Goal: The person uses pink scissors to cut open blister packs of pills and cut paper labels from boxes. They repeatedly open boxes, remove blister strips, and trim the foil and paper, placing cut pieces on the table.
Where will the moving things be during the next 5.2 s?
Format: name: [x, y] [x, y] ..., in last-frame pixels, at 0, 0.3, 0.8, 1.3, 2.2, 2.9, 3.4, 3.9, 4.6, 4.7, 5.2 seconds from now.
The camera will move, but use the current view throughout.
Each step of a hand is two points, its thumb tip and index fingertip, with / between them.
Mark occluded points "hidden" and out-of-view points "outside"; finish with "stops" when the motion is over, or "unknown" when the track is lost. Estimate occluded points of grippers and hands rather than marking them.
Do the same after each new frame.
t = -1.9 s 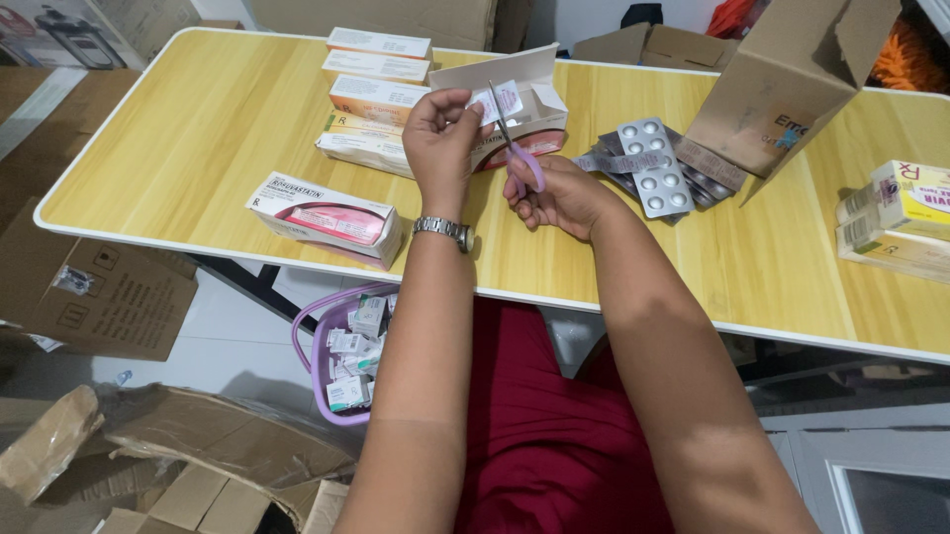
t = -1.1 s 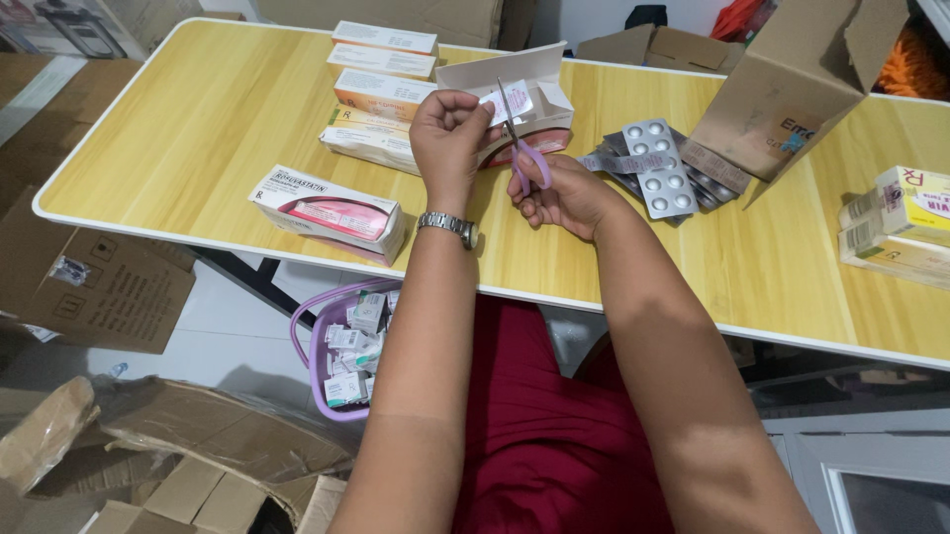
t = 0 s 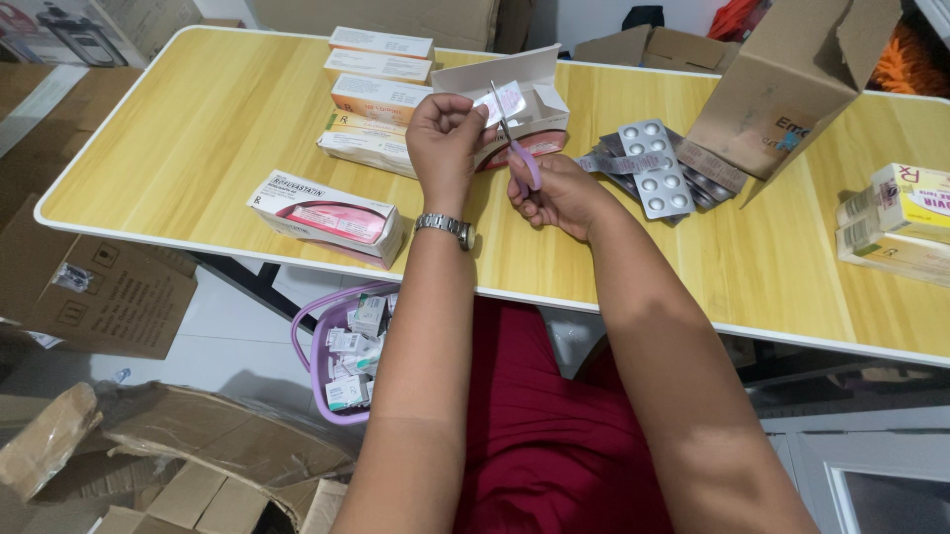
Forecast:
pink-handled scissors: [514, 145] [514, 145] [513, 147] [520, 137] [648, 96] [657, 93] [513, 174] [515, 168] [525, 149] stops
long printed blister strip: [623, 162] [623, 162] [623, 162] [623, 162] [581, 102] [556, 105] [445, 112] [452, 114] [479, 120] stops
left hand: [481, 108]/[468, 107] [480, 107]/[467, 106] [481, 104]/[467, 103] [479, 114]/[490, 89] [536, 126]/[548, 104] [535, 146]/[514, 78] [464, 101]/[447, 88] [471, 104]/[460, 90] [500, 114]/[489, 100] stops
right hand: [515, 157]/[519, 191] [511, 159]/[520, 192] [508, 167]/[522, 191] [518, 155]/[522, 183] [607, 99]/[648, 81] [603, 106]/[648, 87] [516, 198]/[522, 201] [513, 190]/[514, 208] [523, 165]/[524, 193] stops

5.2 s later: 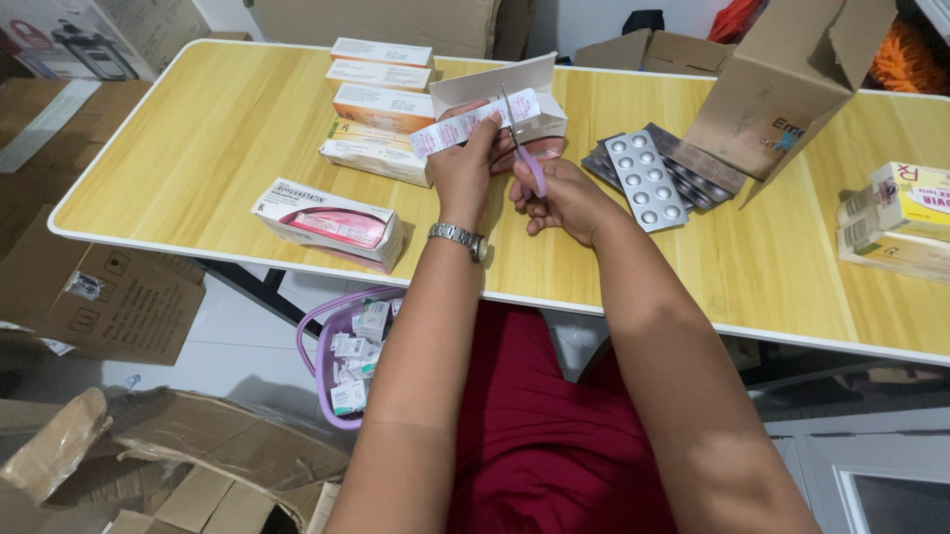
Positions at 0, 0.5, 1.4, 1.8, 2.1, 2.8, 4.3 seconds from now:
long printed blister strip: [475, 123] [474, 120] [458, 114] [475, 112] [483, 116] [482, 115] [470, 111]
left hand: [494, 117]/[483, 104] [493, 116]/[482, 102] [468, 111]/[471, 86] [484, 110]/[475, 98] [494, 112]/[492, 115] [490, 113]/[488, 114] [476, 102]/[489, 85]

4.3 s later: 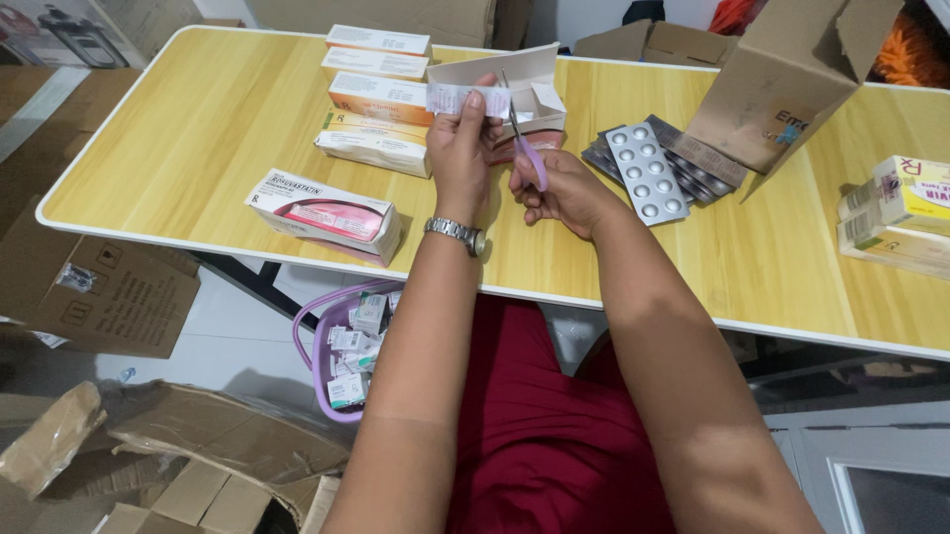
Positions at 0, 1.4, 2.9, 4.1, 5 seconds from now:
long printed blister strip: [469, 101] [491, 104] [483, 102] [500, 99] [502, 98]
left hand: [476, 93]/[489, 75] [488, 101]/[479, 93] stops

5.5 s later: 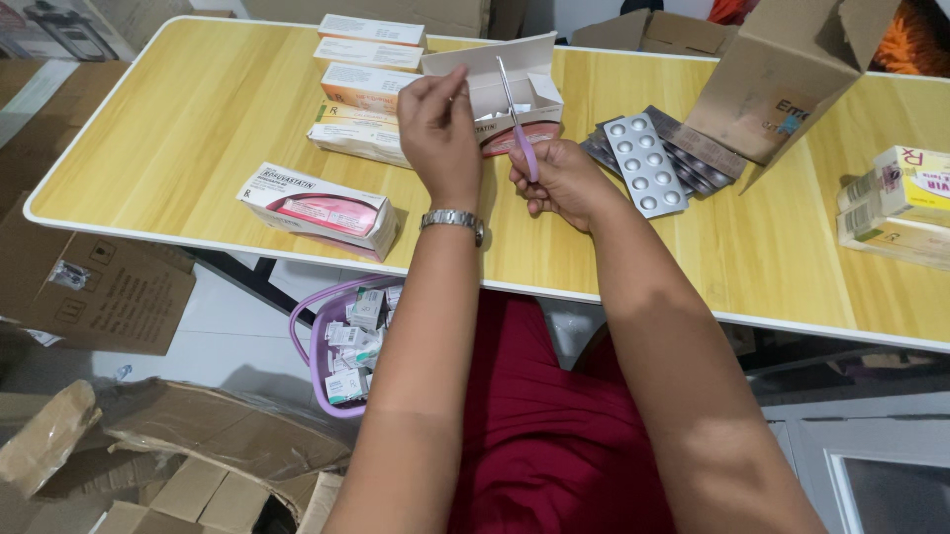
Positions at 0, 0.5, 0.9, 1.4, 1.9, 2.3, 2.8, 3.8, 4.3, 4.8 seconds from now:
pink-handled scissors: [518, 131] [585, 96] [626, 105] [673, 80] [640, 76] [622, 87] [536, 155] [522, 144] stops
silver ten-pill blister pack: [644, 165] [644, 165] [635, 137] [604, 106] [553, 126] [550, 84] [428, 33] [483, 47] stops
left hand: [463, 91]/[461, 66] [516, 124]/[518, 114] [568, 176]/[568, 172] [588, 158]/[570, 111] [511, 123]/[525, 103] [491, 107]/[457, 65] [456, 79]/[460, 74] [487, 92]/[489, 79] [484, 93]/[489, 79] [483, 89]/[486, 69]
right hand: [514, 153]/[520, 177] [556, 114]/[578, 113] [620, 136]/[659, 103] [619, 103]/[661, 81] [606, 95]/[614, 84] [565, 117]/[605, 87] [527, 177]/[534, 176] [517, 163]/[520, 190] [515, 166]/[520, 192] [510, 166]/[517, 192]

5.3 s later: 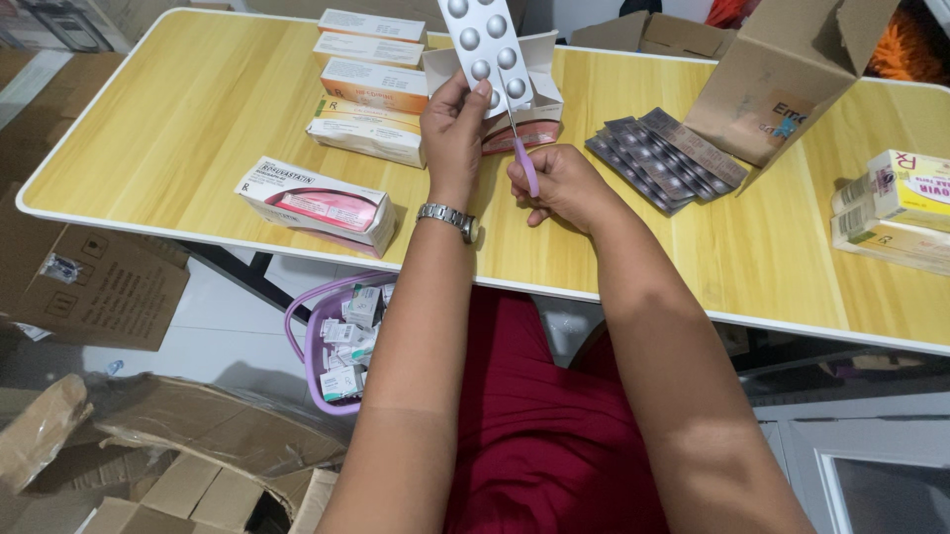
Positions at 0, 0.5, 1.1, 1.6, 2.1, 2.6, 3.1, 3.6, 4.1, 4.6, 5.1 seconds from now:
pink-handled scissors: [518, 142] [520, 141] [525, 138] [521, 145] [526, 146] [528, 145] [534, 138] [535, 139] [560, 132] [543, 135] [544, 135]
silver ten-pill blister pack: [485, 42] [492, 45] [502, 50] [486, 59] [499, 67] [497, 68] [513, 78] [517, 79] [533, 90] stops
left hand: [482, 85]/[485, 62] [488, 89]/[491, 70] [500, 98]/[504, 77] [476, 87]/[488, 101] [489, 90]/[497, 107] [487, 91]/[500, 95] [500, 101]/[513, 104] [503, 104]/[513, 115] [528, 112]/[541, 121] [514, 112]/[526, 123] [516, 114]/[529, 120]
right hand: [508, 166]/[517, 190] [512, 164]/[520, 188] [515, 163]/[527, 184] [514, 168]/[522, 186] [518, 161]/[530, 184] [517, 165]/[530, 183] [524, 153]/[531, 174] [524, 155]/[532, 177] [551, 134]/[540, 141] [534, 142]/[538, 160] [531, 145]/[532, 170]

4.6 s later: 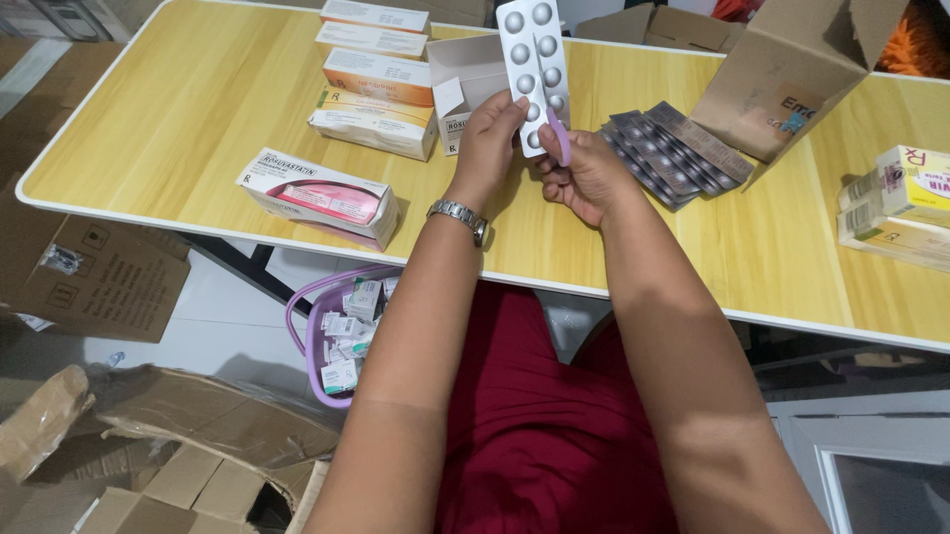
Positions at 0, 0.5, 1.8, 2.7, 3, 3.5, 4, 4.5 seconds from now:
pink-handled scissors: [554, 122] [554, 123] [556, 117] [574, 108] [568, 109] [567, 110] [560, 100] [628, 74]
silver ten-pill blister pack: [536, 77] [539, 78] [543, 84] [556, 91] [555, 90] [556, 88] [519, 94] [560, 95]
left hand: [524, 99]/[536, 110] [525, 100]/[539, 107] [529, 108]/[548, 104] [546, 119]/[564, 119] [540, 115]/[560, 114] [542, 113]/[561, 116] [510, 111]/[501, 121] [558, 138]/[549, 119]
right hand: [544, 129]/[548, 148] [540, 132]/[541, 158] [546, 121]/[547, 150] [568, 104]/[559, 126] [561, 111]/[558, 132] [560, 115]/[552, 132] [583, 95]/[531, 127] [592, 90]/[590, 82]

